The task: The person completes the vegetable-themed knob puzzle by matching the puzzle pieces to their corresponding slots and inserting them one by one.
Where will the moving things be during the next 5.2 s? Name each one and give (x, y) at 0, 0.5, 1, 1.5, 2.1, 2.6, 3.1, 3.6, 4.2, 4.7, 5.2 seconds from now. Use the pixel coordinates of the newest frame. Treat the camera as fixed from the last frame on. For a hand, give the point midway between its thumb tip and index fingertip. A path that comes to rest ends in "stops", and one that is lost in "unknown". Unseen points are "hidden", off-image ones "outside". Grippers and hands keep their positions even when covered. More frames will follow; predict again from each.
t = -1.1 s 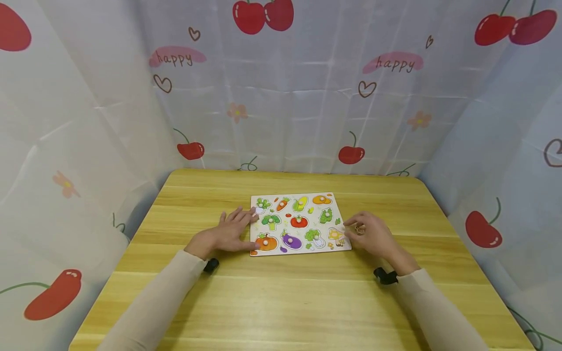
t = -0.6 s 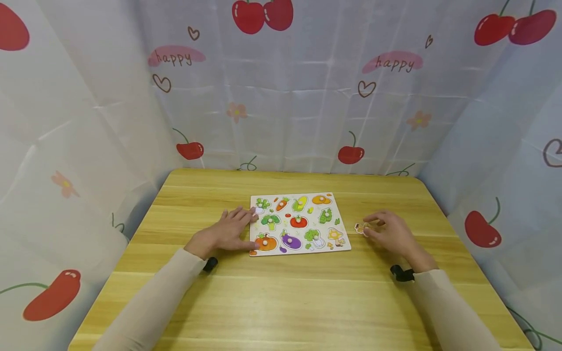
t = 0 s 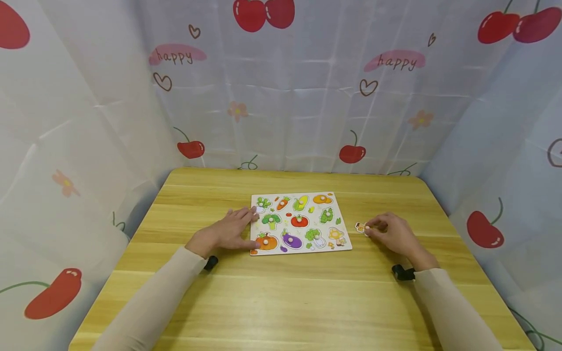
yellow mushroom puzzle piece: (361, 227) (360, 228) (361, 229) (358, 228) (349, 231) (341, 234) (336, 232) stops
right hand: (368, 230) (368, 229) (367, 228) (362, 226) (353, 228) (345, 231) (339, 235) stops

